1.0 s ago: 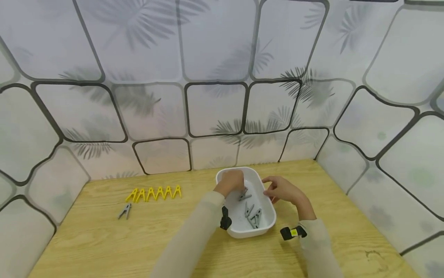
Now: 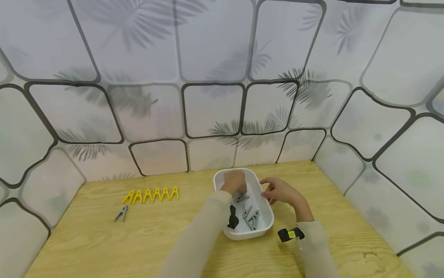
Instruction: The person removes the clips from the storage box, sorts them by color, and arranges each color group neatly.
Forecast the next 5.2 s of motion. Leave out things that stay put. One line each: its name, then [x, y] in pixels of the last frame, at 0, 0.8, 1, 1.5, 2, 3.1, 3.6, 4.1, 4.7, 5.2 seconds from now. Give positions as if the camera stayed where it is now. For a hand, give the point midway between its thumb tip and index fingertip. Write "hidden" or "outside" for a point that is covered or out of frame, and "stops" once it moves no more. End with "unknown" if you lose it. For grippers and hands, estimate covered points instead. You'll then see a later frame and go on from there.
gray clothespin: [241, 197] [239, 195] [240, 190] [235, 176] [194, 169] [128, 206] [131, 210] stops

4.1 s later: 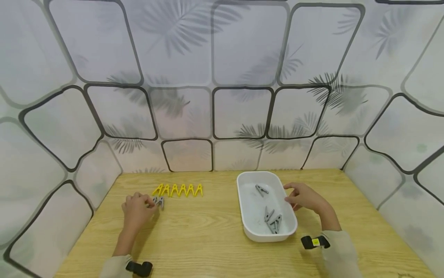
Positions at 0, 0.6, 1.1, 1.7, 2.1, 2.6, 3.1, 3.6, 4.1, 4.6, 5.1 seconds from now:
left hand: [155, 208] [157, 211] [158, 211] [171, 201] [208, 184] [249, 172] [268, 182] [267, 190] stops

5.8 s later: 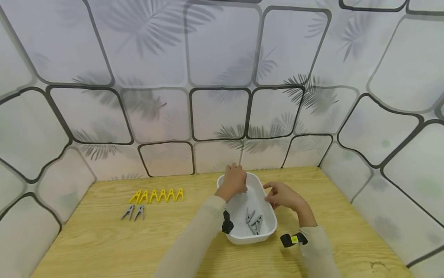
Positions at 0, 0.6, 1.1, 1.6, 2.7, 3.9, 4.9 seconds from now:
gray clothespin: hidden [240, 184] [227, 175] [196, 179] [149, 208] stops
left hand: [244, 187] [239, 179] [225, 172] [193, 178] [146, 205] [147, 215] [145, 217]

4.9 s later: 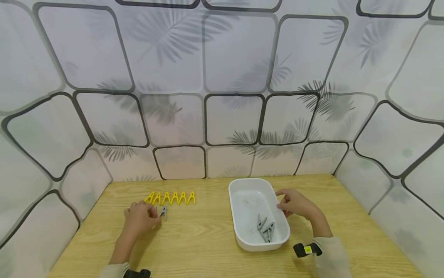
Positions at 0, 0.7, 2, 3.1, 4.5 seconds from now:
gray clothespin: [261, 222] [261, 222] [261, 222] [261, 222] [254, 212]
left hand: [158, 219] [164, 213] [260, 197] [259, 212] [258, 206]

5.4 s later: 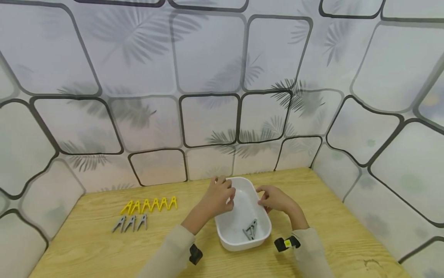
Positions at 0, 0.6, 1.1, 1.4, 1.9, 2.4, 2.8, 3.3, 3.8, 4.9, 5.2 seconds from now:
gray clothespin: [228, 202] [198, 193] [161, 202] [154, 209] [153, 217] [152, 217] [152, 217] [155, 217] [156, 218] hidden hidden
left hand: [230, 199] [193, 194] [156, 205] [149, 212] [149, 219] [149, 221] [149, 223] [150, 225] [149, 226] [167, 207] [192, 199]

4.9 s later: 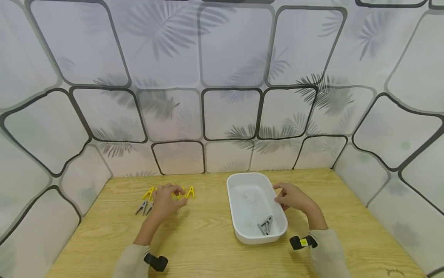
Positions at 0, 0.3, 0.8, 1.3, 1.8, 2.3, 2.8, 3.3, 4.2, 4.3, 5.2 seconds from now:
gray clothespin: [268, 222] [268, 222] [268, 222] [268, 222] [268, 222] [267, 221] [267, 216] [268, 210] [210, 182] [199, 182] [186, 198]
left hand: [186, 197] [210, 191] [257, 198] [270, 212] [265, 218] [262, 220] [261, 216] [261, 210] [205, 188] [195, 188] [183, 202]

